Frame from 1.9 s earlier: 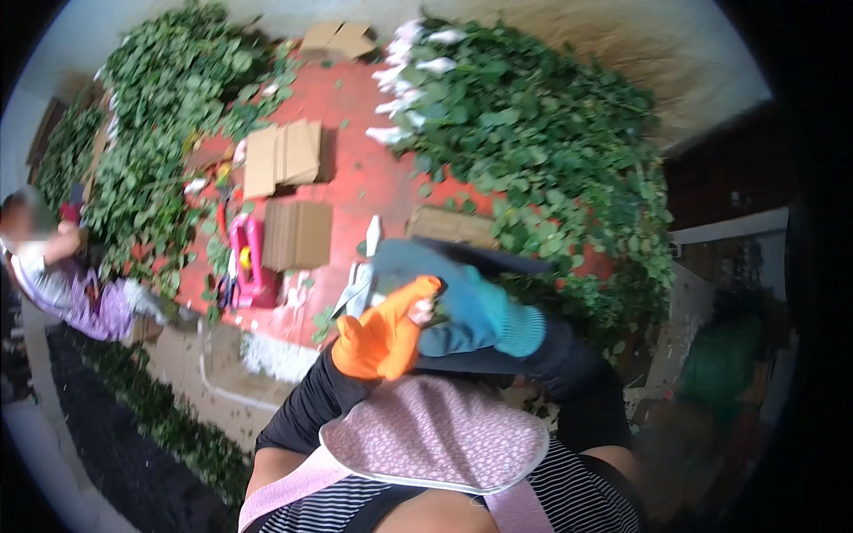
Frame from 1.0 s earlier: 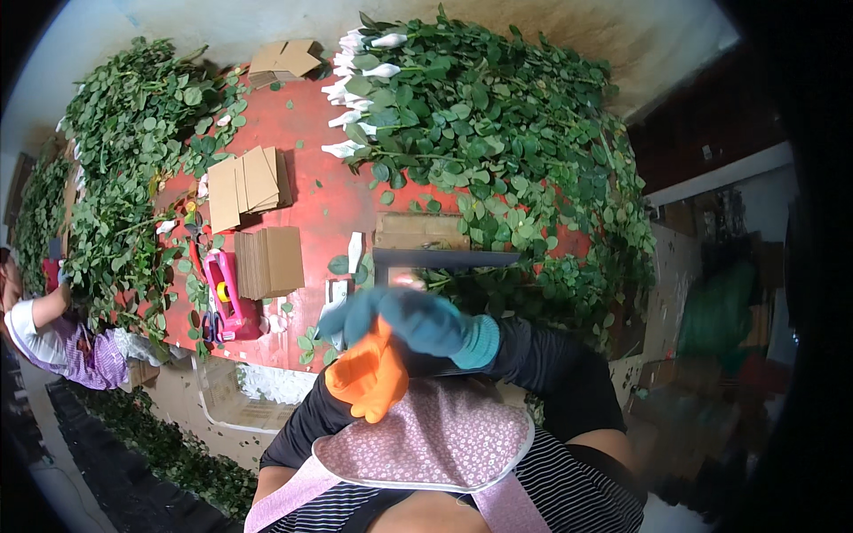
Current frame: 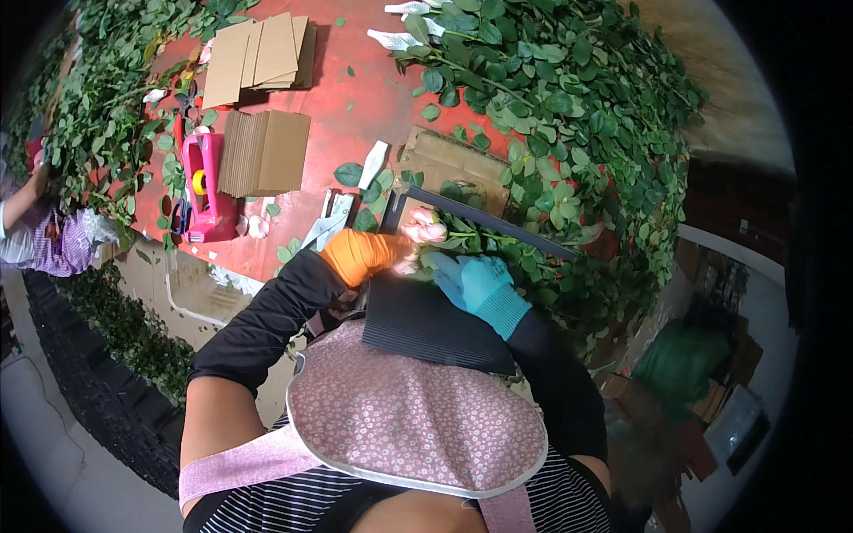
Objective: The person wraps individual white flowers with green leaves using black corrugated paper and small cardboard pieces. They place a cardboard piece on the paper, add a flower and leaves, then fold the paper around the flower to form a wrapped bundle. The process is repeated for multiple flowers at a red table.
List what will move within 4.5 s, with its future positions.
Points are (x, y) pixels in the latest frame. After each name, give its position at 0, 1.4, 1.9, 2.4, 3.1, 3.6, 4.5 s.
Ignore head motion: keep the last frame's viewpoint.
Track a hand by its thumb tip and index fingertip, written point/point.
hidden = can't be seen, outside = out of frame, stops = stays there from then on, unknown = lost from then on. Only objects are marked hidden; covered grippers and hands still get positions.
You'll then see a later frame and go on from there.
pink rose with leafy stem: (446, 236) (432, 226) (429, 223) (429, 250) (422, 252) (423, 256) hidden
left hand: (386, 263)/(403, 257) (396, 262)/(408, 255) (401, 265)/(416, 257) (405, 265)/(419, 248) (397, 253)/(411, 245) (405, 251)/(418, 225) (396, 214)/(401, 212)
right hand: (442, 278)/(439, 260) (437, 256)/(444, 247) (437, 257)/(440, 246) (443, 264)/(446, 246) (432, 239)/(435, 235) (449, 265)/(443, 246) (430, 224)/(428, 206)

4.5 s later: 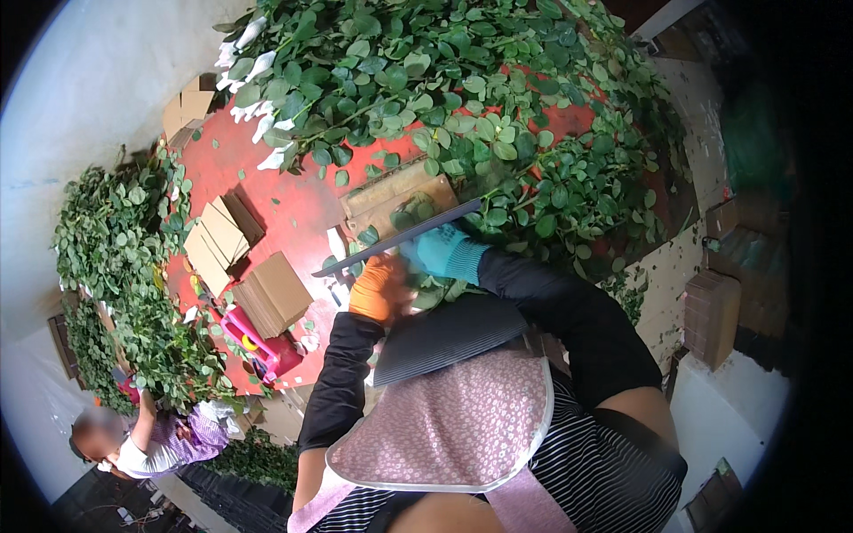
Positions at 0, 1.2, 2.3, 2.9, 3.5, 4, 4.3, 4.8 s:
black corrugated paper sheet: hidden hidden (468, 232) (509, 285) (628, 379) (634, 456) (632, 453) (384, 117)
left hand: (389, 265)/(397, 258) (390, 268)/(389, 243) (460, 246)/(464, 215) (496, 335)/(506, 319) (574, 429)/(595, 429) (549, 451)/(582, 433) (466, 437)/(477, 409) (400, 279)/(408, 267)
right hand: (417, 251)/(405, 239) (441, 244)/(425, 233) (556, 387)/(546, 380) (565, 376)/(548, 368) (662, 377)/(662, 358) (678, 447)/(674, 445) unknown

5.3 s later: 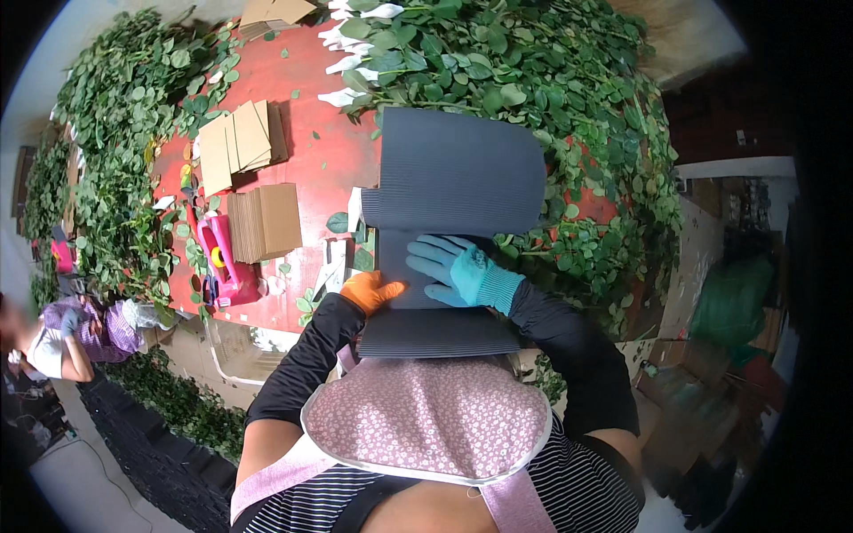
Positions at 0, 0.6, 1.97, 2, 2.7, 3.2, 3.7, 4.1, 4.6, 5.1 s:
black corrugated paper sheet: (446, 224) (436, 231) (430, 234) (430, 234) (441, 231) (433, 233) (426, 232) (432, 229) (443, 233) (443, 229)
small brown cardboard piece: hidden hidden (259, 224) (259, 224) (420, 266) (414, 268) (411, 270) (413, 271) (406, 272) (403, 270)
left hand: (404, 284)/(386, 285) (405, 298)/(379, 287) (258, 232)/(230, 209) (252, 233)/(227, 211) (405, 271)/(398, 271) (411, 267)/(399, 260) (389, 283)/(376, 274) (389, 288)/(378, 276) (380, 288)/(369, 278) (379, 286)/(364, 276)

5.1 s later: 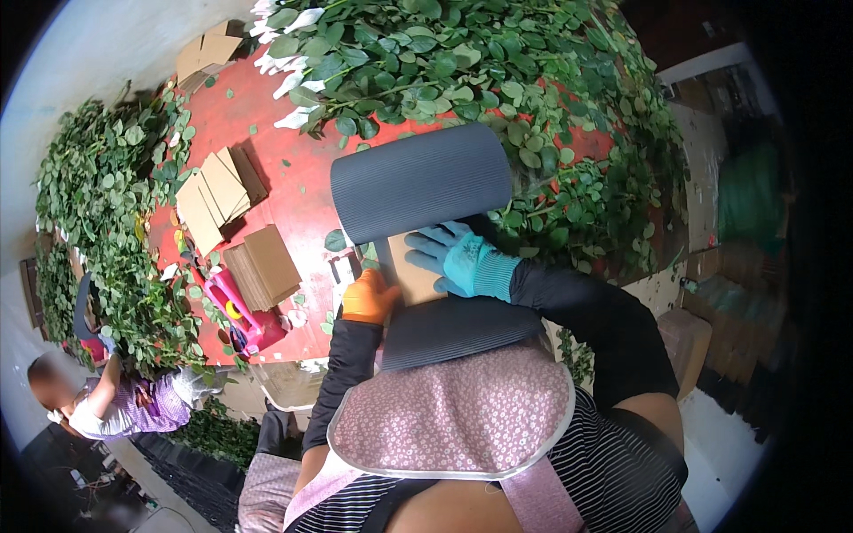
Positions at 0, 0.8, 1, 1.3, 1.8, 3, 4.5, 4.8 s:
pair of white-netted roses: hidden hidden hidden hidden hidden hidden (459, 71) (477, 288)
left hand: (396, 289)/(379, 283) (405, 288)/(386, 274) (408, 290)/(387, 278) (413, 290)/(388, 280) (407, 288)/(396, 263) (419, 295)/(405, 259) (395, 272)/(399, 251) (404, 271)/(414, 244)
right hand: (442, 284)/(413, 254) (447, 285)/(421, 252) (446, 286)/(422, 252) (449, 287)/(426, 251) (445, 285)/(423, 252) (343, 319)/(304, 282) (536, 112)/(531, 79) (536, 292)/(526, 268)

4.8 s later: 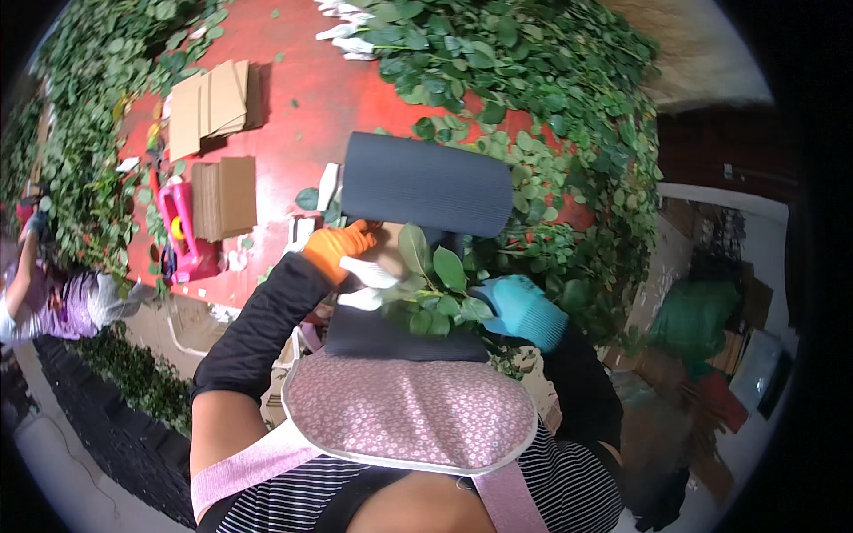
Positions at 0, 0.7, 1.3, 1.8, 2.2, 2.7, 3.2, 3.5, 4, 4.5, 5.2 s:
pair of white-netted roses: (426, 296) (450, 275) (425, 277) (421, 285) (442, 284) (427, 274) (430, 278) (421, 275) (445, 280) (428, 290) (434, 289)
white-netted rose with leafy stem: hidden hidden hidden (455, 1) (455, 1) (441, 6) (442, 40) (448, 24) stops
white-netted rose with leafy stem: hidden hidden hidden hidden hidden hidden hidden outside (391, 190) (444, 257) (446, 264)
left hand: (361, 254)/(380, 233) (373, 282)/(375, 221) (375, 299)/(380, 264) (368, 292)/(389, 262) (378, 298)/(391, 268) (369, 297)/(384, 267) (372, 300)/(380, 272) (376, 295)/(379, 270) (377, 297)/(392, 265) (373, 292)/(389, 258) (370, 294)/(384, 254)
right hand: (481, 319)/(478, 294) (496, 298)/(491, 276) (465, 288)/(458, 271) (459, 295)/(460, 283) (513, 65)/(514, 46) (461, 37)/(460, 18) (472, 57)/(469, 43) (470, 6)/(480, 1) (557, 188)/(547, 161) (509, 262)/(506, 255) (555, 139)/(553, 120)

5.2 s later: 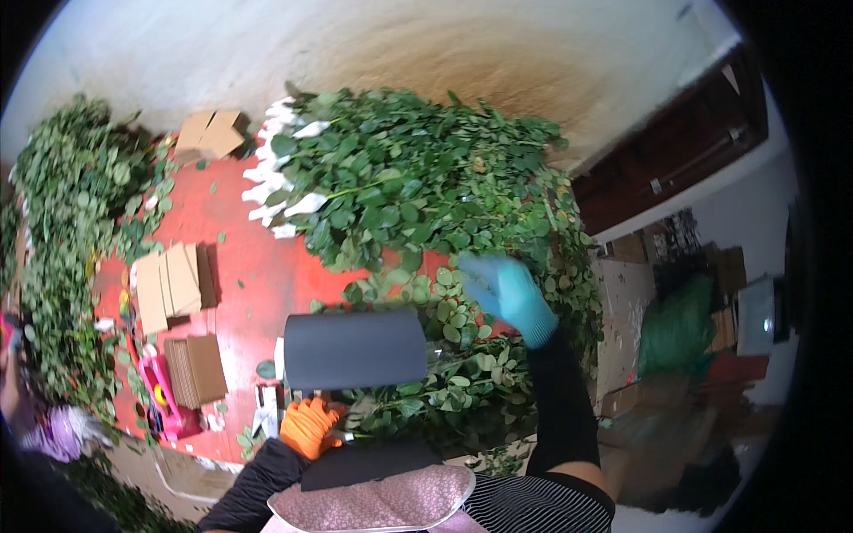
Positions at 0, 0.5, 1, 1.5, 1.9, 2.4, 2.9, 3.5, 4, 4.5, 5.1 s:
pair of white-netted roses: (393, 429) (392, 431) (395, 435) (380, 437) (384, 437) (391, 439) (387, 435) (377, 443) (366, 442) stops
white-netted rose with leafy stem: (363, 193) (369, 191) (432, 189) (390, 383) (384, 386) (392, 392) (389, 391) hidden hidden hidden hidden
white-netted rose with leafy stem: (400, 406) (400, 406) (394, 412) (386, 409) (388, 410) (393, 415) (390, 412) hidden hidden (355, 410) (355, 410)
white-netted rose with leafy stem: hidden hidden (310, 254) (310, 254) (310, 254) (310, 254) (320, 222) (385, 400) (380, 383) (361, 386) (358, 391)
white mesh bud sleeve: hidden hidden (261, 237) (261, 237) (261, 237) (261, 237) (257, 215) (304, 422) (327, 388) (329, 389) (287, 394)
left hand: (338, 442)/(343, 407) (341, 447)/(342, 411) (341, 443)/(343, 405) (342, 440)/(348, 402) (339, 438)/(345, 404) (340, 441)/(347, 407) (342, 441)/(348, 407) (340, 435)/(348, 402) (336, 434)/(345, 401) (315, 408)/(323, 400) (269, 385)/(272, 391)
right hand: (470, 281)/(465, 264) (420, 194)/(404, 182) (488, 210)/(482, 194) (440, 384)/(430, 370) (428, 384)/(422, 374) (353, 254)/(347, 240) (367, 242)/(360, 232) (463, 395)/(450, 379) (418, 406)/(413, 382) (369, 390)/(370, 382) (371, 395)/(371, 389)

